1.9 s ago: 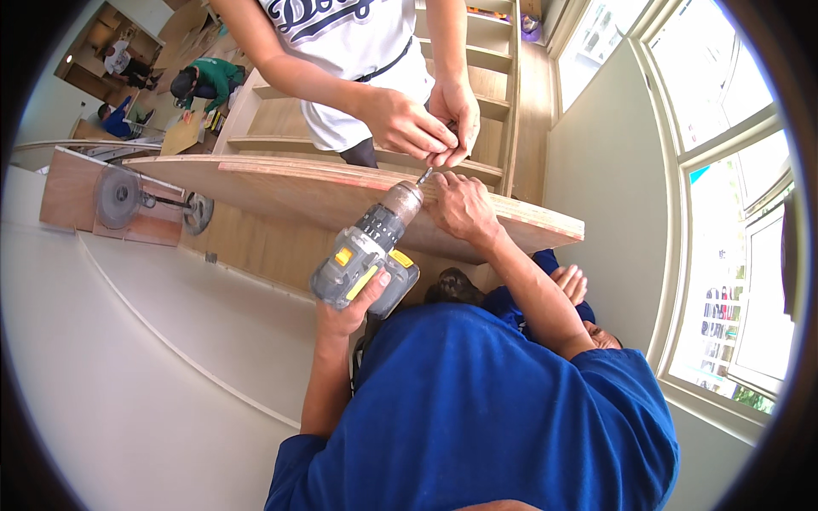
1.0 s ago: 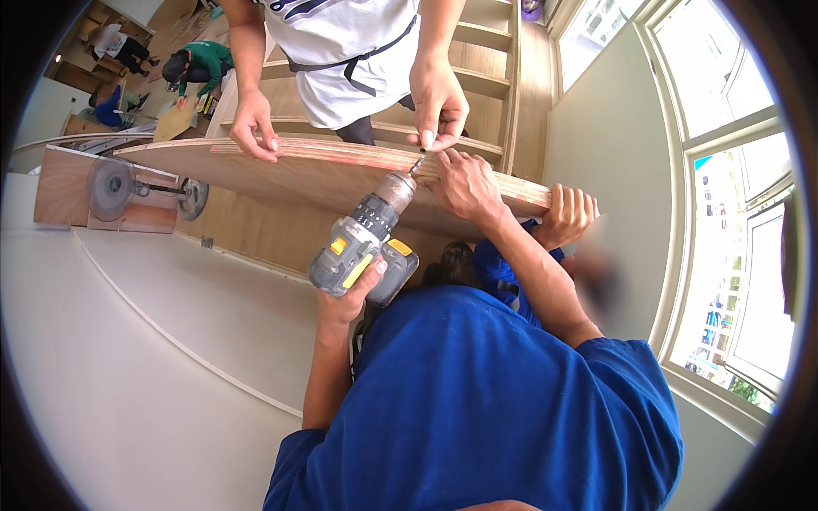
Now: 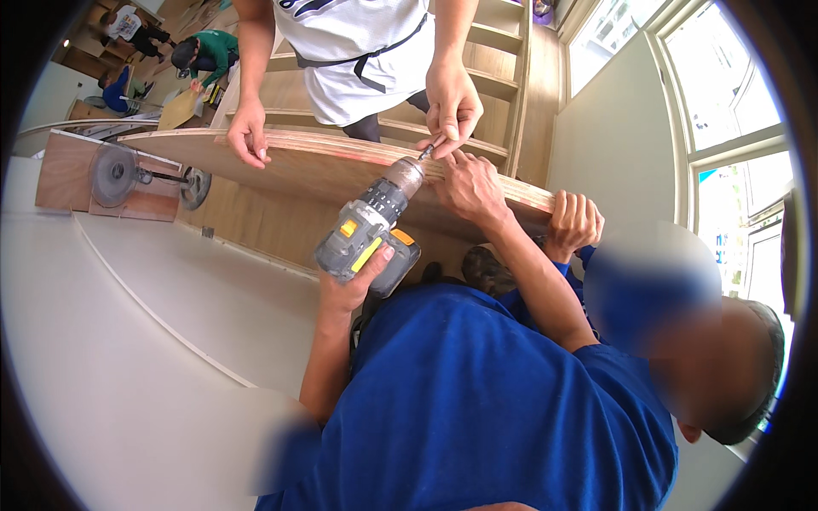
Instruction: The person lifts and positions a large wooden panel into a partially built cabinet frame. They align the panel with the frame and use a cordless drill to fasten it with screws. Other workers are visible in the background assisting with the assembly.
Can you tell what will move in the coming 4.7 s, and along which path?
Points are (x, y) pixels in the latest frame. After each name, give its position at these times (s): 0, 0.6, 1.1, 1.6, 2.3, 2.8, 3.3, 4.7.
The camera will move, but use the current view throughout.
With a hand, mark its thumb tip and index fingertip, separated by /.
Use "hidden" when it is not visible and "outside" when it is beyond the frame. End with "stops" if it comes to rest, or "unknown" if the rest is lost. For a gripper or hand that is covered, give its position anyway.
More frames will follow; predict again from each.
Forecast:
gray and yellow cordless drill: (367, 230) (366, 246) (364, 247) (377, 251) (375, 249) (347, 253) (338, 244) (334, 232)
large plywood panel: (351, 176) (398, 183) (439, 170) (442, 178) (440, 184) (499, 169) (511, 172) (540, 203)
left hand: (387, 249)/(380, 223) (381, 252)/(360, 226) (374, 244)/(352, 226) (387, 250)/(365, 228) (387, 249)/(366, 228) (355, 257)/(334, 229) (341, 245)/(321, 215) (332, 227)/(319, 197)
right hand: (439, 183)/(441, 149) (490, 179)/(499, 157) (568, 179)/(574, 157) (582, 190)/(587, 166) (573, 194)/(580, 169) (555, 191)/(561, 174) (530, 175)/(534, 171) (518, 188)/(524, 184)

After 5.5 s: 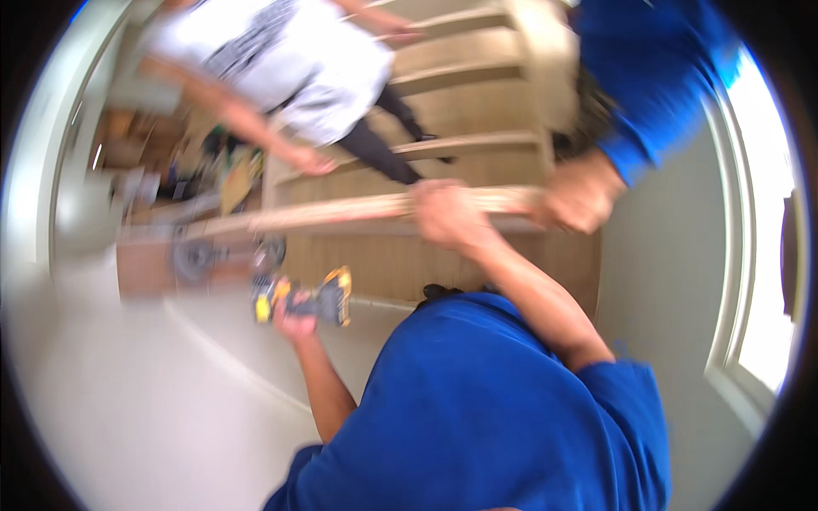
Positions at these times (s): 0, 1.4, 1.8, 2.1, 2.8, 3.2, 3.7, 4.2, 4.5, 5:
gray and yellow cordless drill: (294, 300) (320, 291) (322, 289) (322, 284) (326, 284) (322, 287) (323, 289) (323, 293) (320, 295) (306, 291)
large plywood panel: (358, 217) (344, 227) (347, 223) (347, 219) (354, 228) (354, 223) (353, 226) (354, 228) (355, 225) (358, 223)
left hand: (278, 302)/(274, 279) (325, 287)/(315, 273) (327, 286)/(318, 274) (325, 279)/(313, 273) (324, 278)/(312, 274) (323, 281)/(311, 276) (321, 283)/(310, 278) (321, 286)/(310, 280) (320, 290)/(310, 282) (307, 297)/(297, 272)
right hand: (418, 210)/(426, 198) (392, 198)/(401, 166) (402, 198)/(412, 168) (421, 196)/(429, 167) (431, 198)/(436, 172) (433, 199)/(436, 171) (435, 197)/(436, 168) (428, 196)/(431, 169) (427, 192)/(432, 166) (433, 193)/(415, 155)

